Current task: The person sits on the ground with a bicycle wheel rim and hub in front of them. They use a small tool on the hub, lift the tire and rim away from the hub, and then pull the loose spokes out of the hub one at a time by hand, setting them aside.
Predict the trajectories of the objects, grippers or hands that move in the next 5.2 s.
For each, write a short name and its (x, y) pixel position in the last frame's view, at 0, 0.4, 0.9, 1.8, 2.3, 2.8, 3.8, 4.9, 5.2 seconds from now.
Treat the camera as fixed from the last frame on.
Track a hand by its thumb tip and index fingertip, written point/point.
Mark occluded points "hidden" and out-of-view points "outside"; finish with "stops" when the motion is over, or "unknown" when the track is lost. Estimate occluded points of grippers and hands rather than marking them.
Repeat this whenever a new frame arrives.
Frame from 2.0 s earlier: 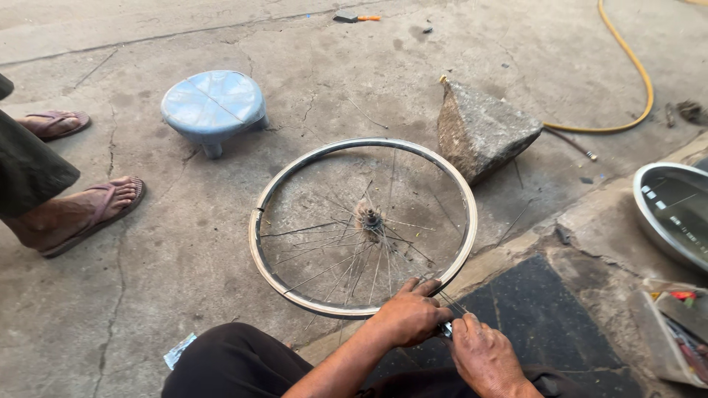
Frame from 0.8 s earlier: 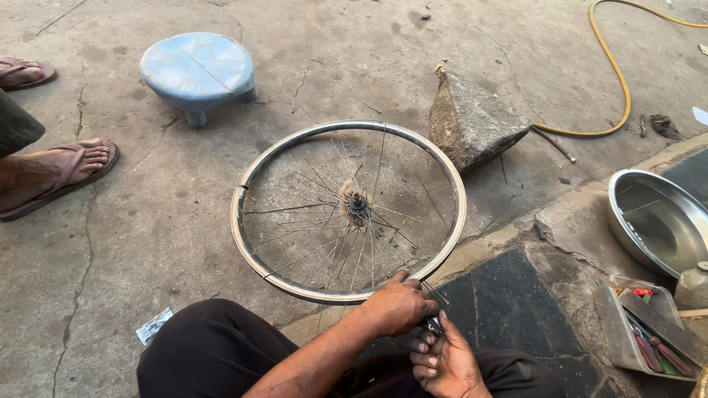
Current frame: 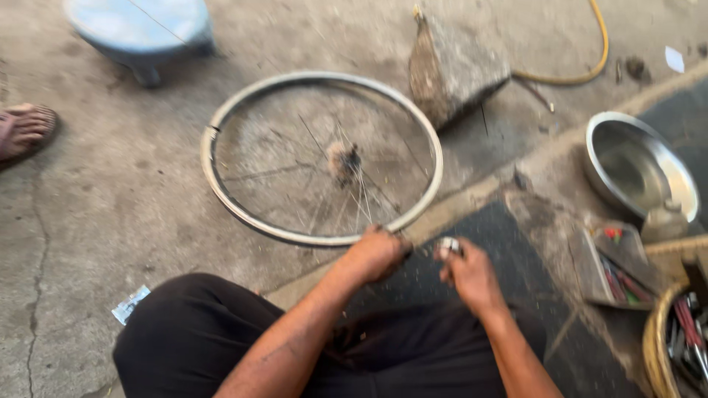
silver bicycle wheel rim: (322, 158) (334, 153) (346, 144) (345, 143) (348, 143) (344, 144) (353, 143) (341, 141) (340, 144)
round metal spoke wrench: (449, 245) (449, 240) (438, 238) (440, 236) (442, 238) (433, 228) (425, 240) (431, 236) (434, 234)
left hand: (401, 260)/(405, 255) (411, 252)/(414, 238) (412, 229)/(417, 223) (414, 228)/(416, 225) (415, 228)/(417, 224) (388, 227)/(395, 215) (400, 226)/(402, 215) (415, 235)/(417, 231) (416, 244)/(423, 225)
right hand: (444, 250)/(440, 252) (445, 239)/(439, 238) (438, 237)/(430, 241) (439, 242)/(432, 239) (438, 243)/(435, 242) (421, 244)/(423, 237) (413, 252)/(414, 257) (440, 230)/(424, 263) (422, 236)/(416, 250)

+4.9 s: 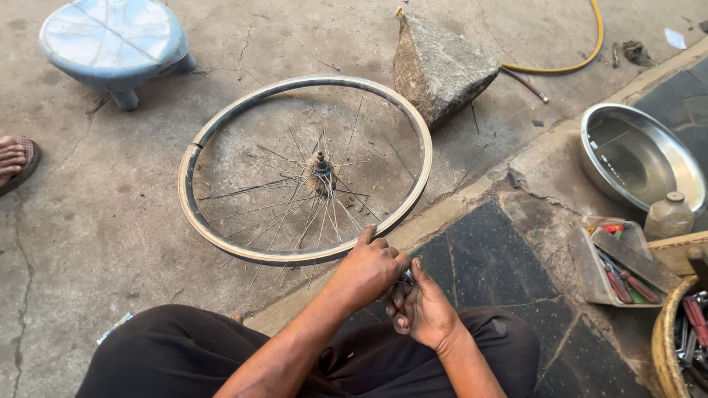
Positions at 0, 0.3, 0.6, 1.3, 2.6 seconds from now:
silver bicycle wheel rim: (305, 169) (306, 172) (298, 175) (280, 183) (329, 180)
round metal spoke wrench: (407, 276) (414, 271) (414, 276) (456, 223) (412, 288)
left hand: (394, 270)/(396, 264) (396, 279)/(404, 256) (381, 278)/(384, 272) (381, 274)/(394, 264) (383, 261)/(367, 245)
right hand: (422, 262)/(405, 300) (403, 269)/(398, 285) (394, 288)/(406, 288) (426, 233)/(435, 230) (465, 216)/(417, 211)

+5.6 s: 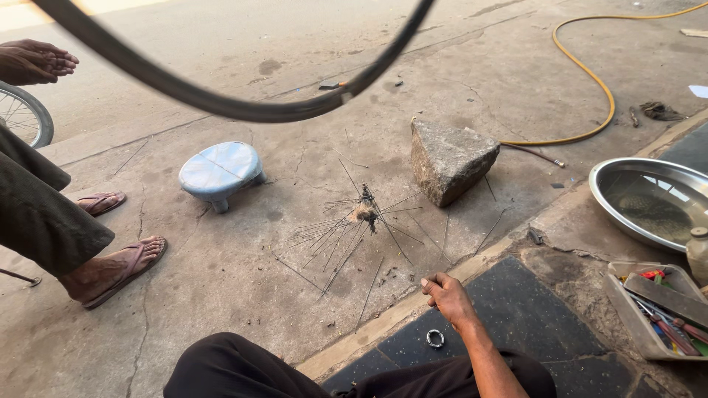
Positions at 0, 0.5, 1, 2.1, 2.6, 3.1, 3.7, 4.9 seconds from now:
wheel hub with spokes and fuzzy brush: (366, 210) (366, 210) (366, 210) (366, 210) (364, 203) (368, 197) (333, 244) (382, 263)
right hand: (410, 268)/(411, 275) (401, 272)/(409, 277) (405, 269)/(420, 244) (598, 342)/(633, 340) (577, 350)/(601, 348) (545, 330)/(558, 326) (421, 257)/(418, 245) (386, 239)/(390, 238)

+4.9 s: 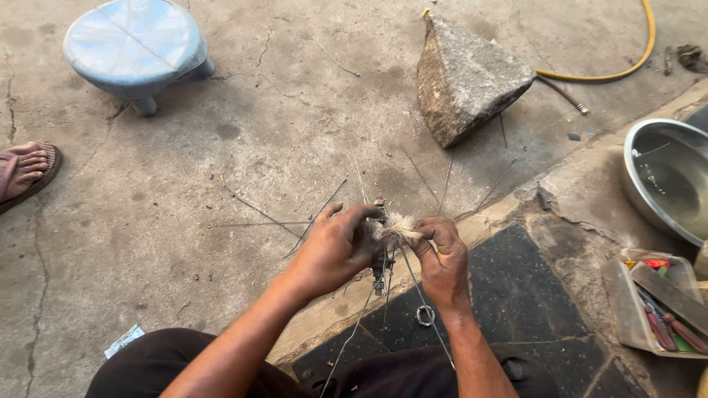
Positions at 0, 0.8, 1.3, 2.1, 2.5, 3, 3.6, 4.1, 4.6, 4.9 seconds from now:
wheel hub with spokes and fuzzy brush: (383, 241) (369, 238) (384, 232) (378, 223) (375, 224) (320, 184) (334, 199) (337, 197) (337, 190) (344, 197)
left hand: (379, 246)/(375, 211) (358, 222)/(352, 210) (387, 264)/(381, 238) (385, 236)/(345, 214) (374, 231)/(351, 212) (305, 177)/(314, 179) (324, 176)/(328, 184) (317, 180)/(330, 191) (318, 195)/(327, 199) (332, 197)/(342, 199)
right hand: (409, 238)/(413, 234) (381, 285)/(394, 256) (381, 276)/(391, 265) (380, 272)/(386, 258) (368, 280)/(379, 272) (347, 369)/(352, 358) (445, 264)/(460, 239) (308, 370)/(312, 325) (406, 286)/(394, 274) (366, 292)/(354, 286)

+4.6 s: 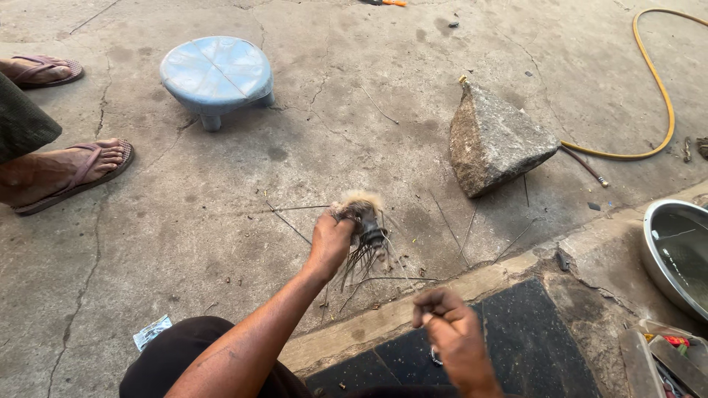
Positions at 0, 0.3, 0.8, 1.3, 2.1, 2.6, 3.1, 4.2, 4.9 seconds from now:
wheel hub with spokes and fuzzy brush: (365, 221) (373, 229) (377, 233) (403, 278) (411, 311) (410, 317) (413, 321) (372, 244) (380, 243)
left hand: (350, 222)/(356, 227) (364, 226)/(372, 229) (362, 235)/(363, 221) (393, 274)/(397, 253) (401, 312)/(408, 285) (401, 313)/(410, 289) (401, 313)/(414, 290) (360, 238)/(364, 228) (359, 243)/(364, 226)
right hand: (423, 321)/(413, 307) (384, 322)/(373, 313) (399, 316)/(388, 310) (435, 297)/(435, 289) (477, 276)/(475, 270) (471, 269)/(468, 270) (457, 275)/(450, 267) (387, 308)/(396, 288) (398, 302)/(389, 299)

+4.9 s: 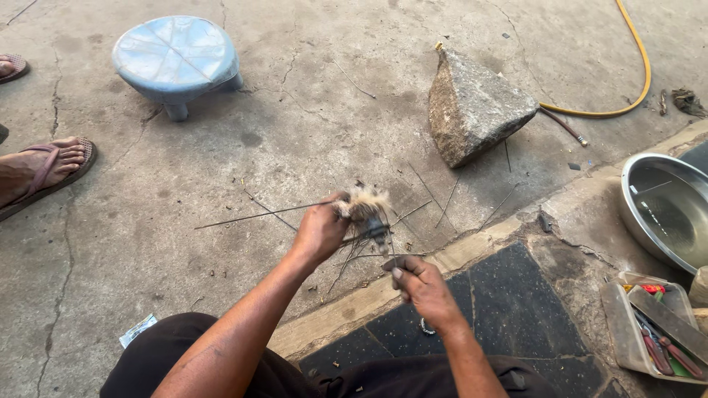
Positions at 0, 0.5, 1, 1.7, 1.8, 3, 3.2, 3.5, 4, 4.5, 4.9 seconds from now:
wheel hub with spokes and fuzzy brush: (371, 216) (387, 244) (395, 268) (408, 269) (410, 266) (400, 284) (398, 277) (379, 241) (352, 221) (349, 228) (364, 248)
thin metal spoke: hidden hidden (437, 325) (421, 301) (421, 306) (483, 165) (493, 147) (475, 165) (446, 194) stops
left hand: (349, 217)/(353, 200) (375, 239)/(374, 224) (382, 261)/(388, 243) (378, 260)/(394, 243) (377, 259)/(394, 240) (406, 264)/(392, 252) (409, 253)/(392, 247) (381, 212)/(378, 222) (342, 182)/(351, 193) (343, 194)/(344, 194) (361, 219)/(363, 220)
right hand: (393, 272)/(384, 271) (411, 276)/(406, 268) (423, 259)/(420, 259) (426, 242)/(423, 244) (427, 235)/(423, 238) (530, 83)/(528, 90) (567, 106)/(574, 101) (442, 251)/(442, 244) (451, 254)/(429, 251) (426, 286)/(399, 300) (390, 303)/(383, 322)

